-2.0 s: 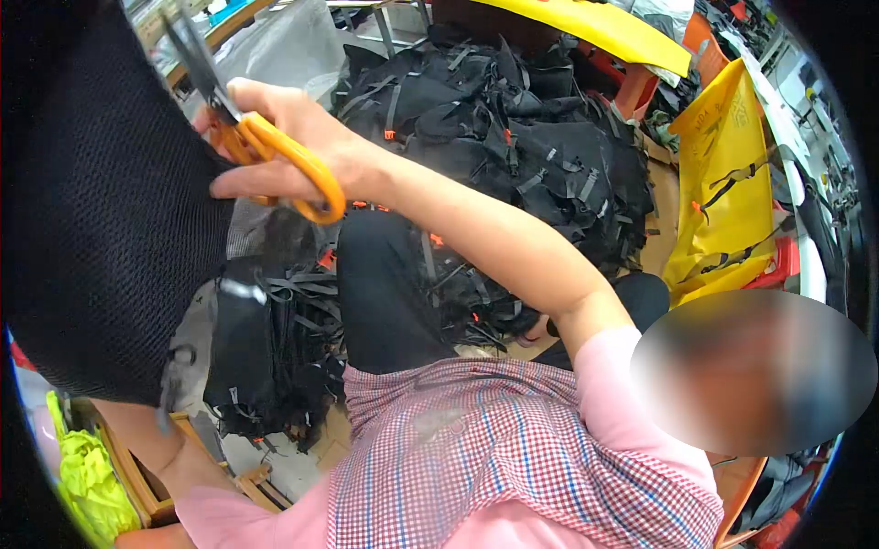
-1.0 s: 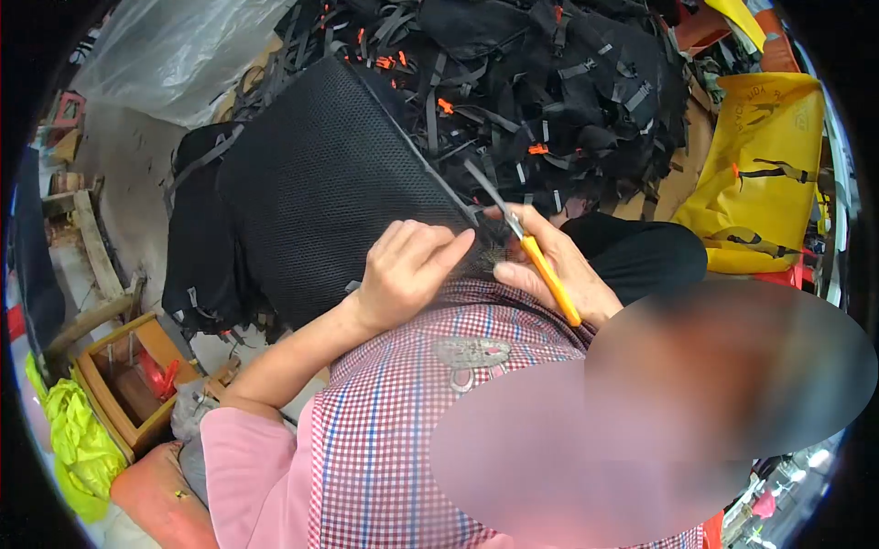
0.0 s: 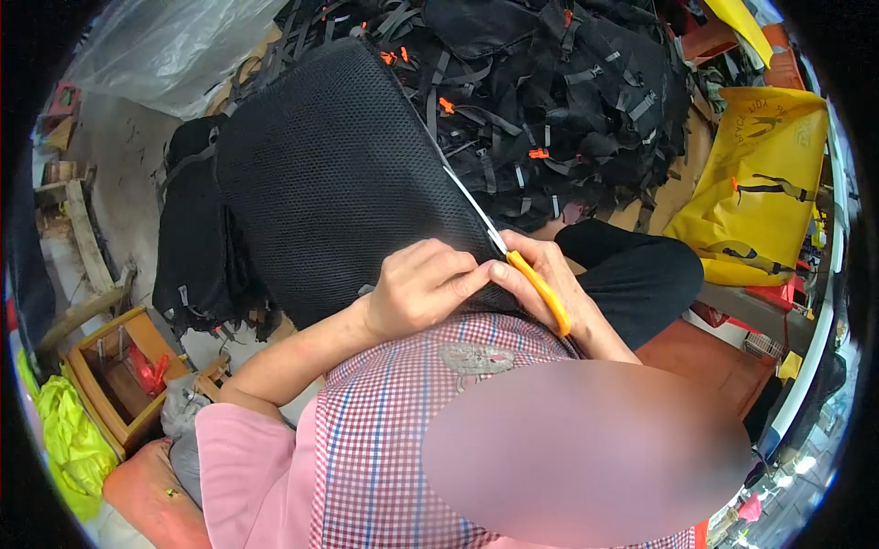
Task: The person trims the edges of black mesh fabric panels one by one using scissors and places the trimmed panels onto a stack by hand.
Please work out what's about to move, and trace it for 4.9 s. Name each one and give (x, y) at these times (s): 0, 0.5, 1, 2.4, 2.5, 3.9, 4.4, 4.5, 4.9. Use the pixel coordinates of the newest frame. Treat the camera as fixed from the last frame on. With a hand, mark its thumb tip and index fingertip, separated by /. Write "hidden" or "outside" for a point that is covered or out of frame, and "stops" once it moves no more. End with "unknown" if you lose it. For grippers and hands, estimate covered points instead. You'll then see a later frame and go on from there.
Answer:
orange-handled scissors: (508, 253) (495, 233) (485, 207) (497, 122) (486, 154) (630, 267) (671, 245) (695, 212) hidden
black mesh panel: (341, 178) (341, 178) (342, 174) (291, 179) (289, 195) (444, 258) (428, 250) (423, 253) (490, 113)
left hand: (472, 280)/(489, 269) (470, 290)/(493, 277) (473, 297)/(496, 287) (323, 24)/outside (387, 27)/outside (516, 263)/(474, 194) (538, 243)/(531, 175) (598, 234)/(601, 143) (359, 269)/(330, 164)
right hand: (482, 273)/(489, 258) (476, 236)/(477, 250) (463, 209)/(465, 222) (431, 152)/(432, 85) (428, 184)/(421, 113) (584, 328)/(589, 201) (614, 301)/(625, 198) (619, 270)/(635, 140) unknown

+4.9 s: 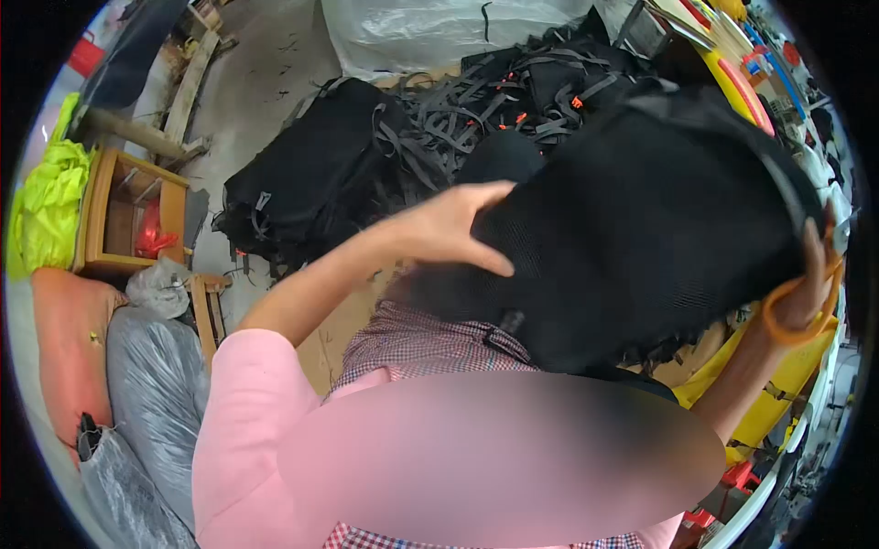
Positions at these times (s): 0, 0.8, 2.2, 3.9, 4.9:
orange-handled scissors: (813, 281) (427, 9) (653, 268) hidden (716, 336)
black mesh panel: (632, 233) (267, 121) (269, 157) stops
bunch of black backpack pieces with straps: hidden hidden (607, 168) hidden (589, 226)
left hand: (509, 272)/(520, 202) (170, 132)/(167, 126) (584, 75)/(582, 77) unknown
right hand: (809, 234)/(829, 203) (402, 2)/(423, 9) (655, 264)/(639, 258) unknown

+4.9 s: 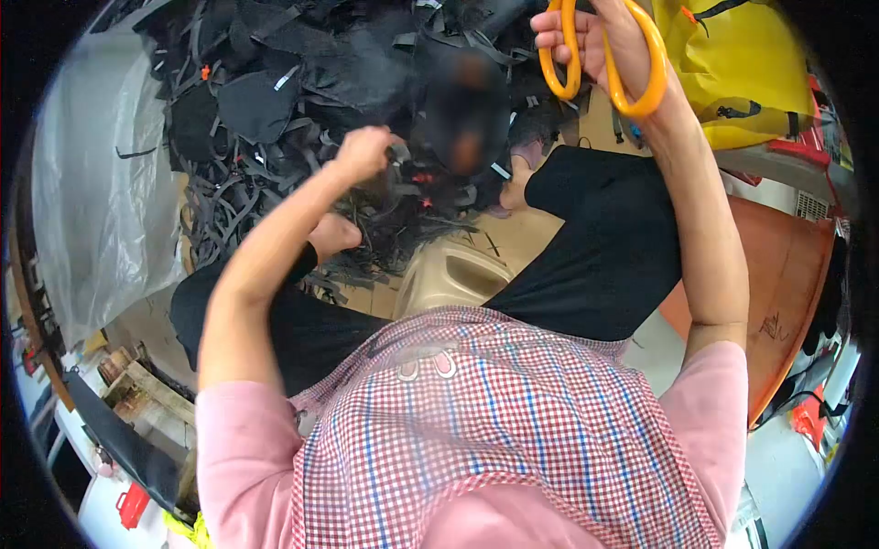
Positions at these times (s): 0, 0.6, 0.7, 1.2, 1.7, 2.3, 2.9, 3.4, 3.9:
orange-handled scissors: (597, 34) (635, 19) (630, 10) outside (650, 7) (627, 10) outside (546, 59) (302, 241)
black mesh panel: hidden hidden hidden hidden hidden hidden (240, 136) hidden (257, 352)
bunch of black backpack pieces with straps: (371, 89) (284, 115) (247, 109) (206, 49) (343, 22) (312, 95) stops
right hand: outside outside outside outside outside outside outside (508, 32)/(505, 48) (273, 295)/(280, 228)

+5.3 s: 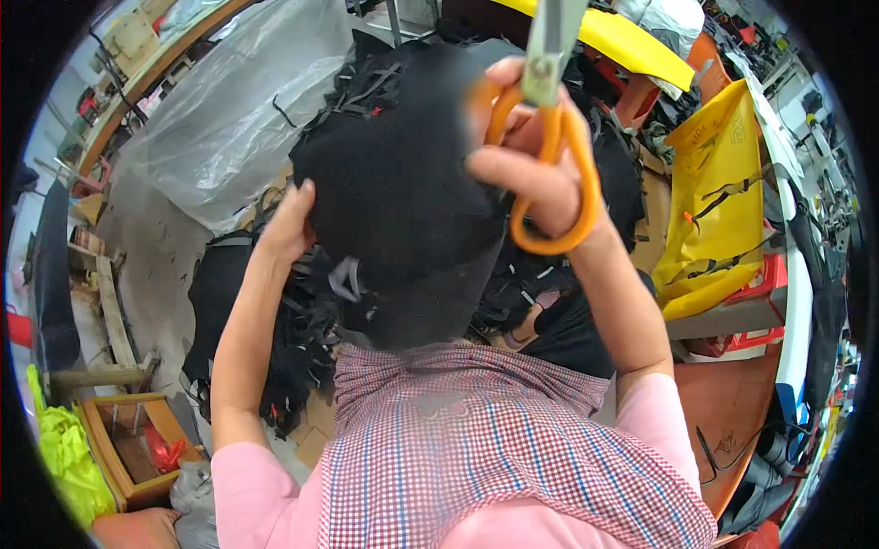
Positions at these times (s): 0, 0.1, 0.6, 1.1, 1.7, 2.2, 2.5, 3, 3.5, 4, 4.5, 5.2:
orange-handled scissors: (543, 110) (563, 71) (564, 51) (493, 298) (485, 318) (468, 310) (460, 299) (450, 284) (442, 263) (438, 185) (480, 229) (577, 303)
black mesh panel: (405, 206) (397, 152) (325, 61) (356, 271) (352, 264) (349, 265) (349, 265) (348, 265) (351, 262) (360, 264) (379, 233) (418, 283)
left hand: (309, 173)/(331, 169) (297, 101)/(312, 97) (194, 81)/(190, 76) (423, 348)/(433, 294) (432, 316)/(447, 299) (434, 319)/(442, 302) (433, 319)/(439, 304) (432, 319)/(443, 305) (433, 321)/(445, 307) (415, 362)/(436, 351) (280, 283)/(292, 234) (417, 181)/(424, 193)
right hand: (465, 159)/(477, 80) (486, 105)/(510, 51) (507, 82)/(519, 40) (470, 327)/(470, 294) (463, 347)/(465, 309) (445, 324)/(450, 308) (437, 307)/(446, 308) (434, 289)/(441, 297) (424, 265)/(435, 275) (405, 190)/(409, 190) (431, 240)/(436, 204) (547, 312)/(558, 281)

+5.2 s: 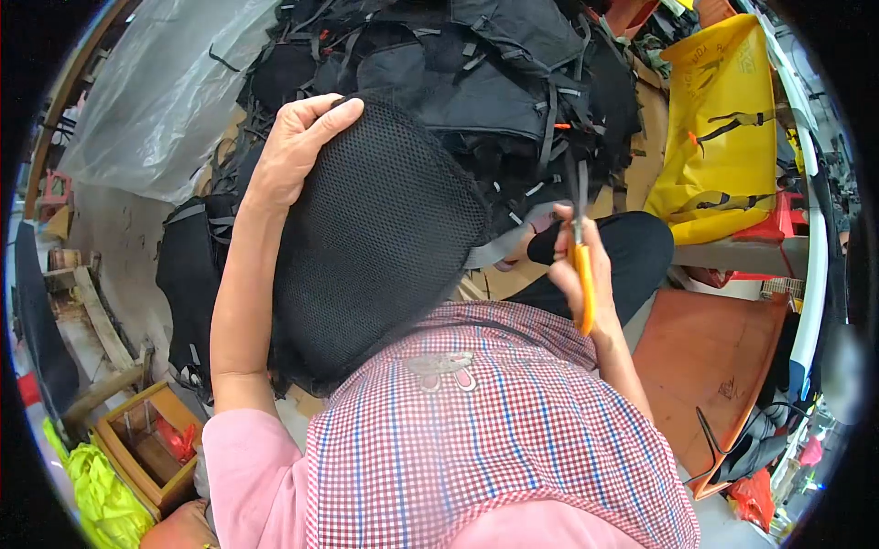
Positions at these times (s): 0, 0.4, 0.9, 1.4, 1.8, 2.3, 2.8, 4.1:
orange-handled scissors: (581, 244) (517, 245) (517, 244) (518, 244) (510, 239) (521, 227) (527, 219) (473, 147)
black mesh panel: (374, 240) (373, 245) (374, 248) (370, 248) (374, 255) (367, 268) (359, 283) (323, 298)
left hand: (355, 107)/(367, 121) (350, 116)/(365, 128) (378, 150)/(378, 145) (376, 154)/(374, 151) (397, 170)/(394, 163) (422, 196)/(412, 187) (435, 218)/(420, 205) (376, 215)/(356, 192)
right hand: (543, 257)/(556, 215) (485, 289)/(488, 210) (487, 274)/(483, 226) (485, 286)/(484, 218) (480, 276)/(473, 220) (493, 269)/(487, 214) (507, 266)/(488, 207) (441, 198)/(424, 149)

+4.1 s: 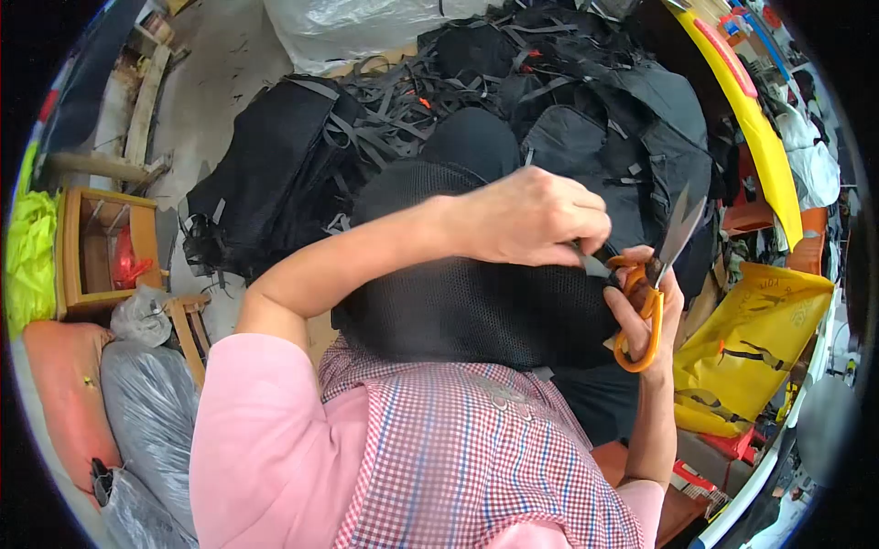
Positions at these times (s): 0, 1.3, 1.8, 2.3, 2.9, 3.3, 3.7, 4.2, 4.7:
orange-handled scissors: (654, 281) (694, 288) (575, 292) (549, 290) (535, 278) (550, 273) (559, 265) (565, 241) (638, 261)
black mesh panel: (460, 288) (499, 191) (469, 225) (453, 202) (439, 201) (457, 208) (465, 212) (468, 215) (501, 225)
left hand: (573, 272)/(581, 248) outside (527, 289)/(536, 213) (480, 315)/(515, 282) (479, 336)/(516, 304) (481, 355)/(520, 330) (482, 358)/(522, 335) (482, 359)/(520, 339) (507, 120)/(494, 95)
right hand: (606, 292)/(624, 253) (651, 296)/(667, 252) (535, 290)/(559, 265) (525, 295)/(534, 268) (517, 274)/(514, 272) (534, 268)/(531, 278) (548, 252)/(537, 268) (556, 225)/(547, 244) (585, 282)/(601, 205)

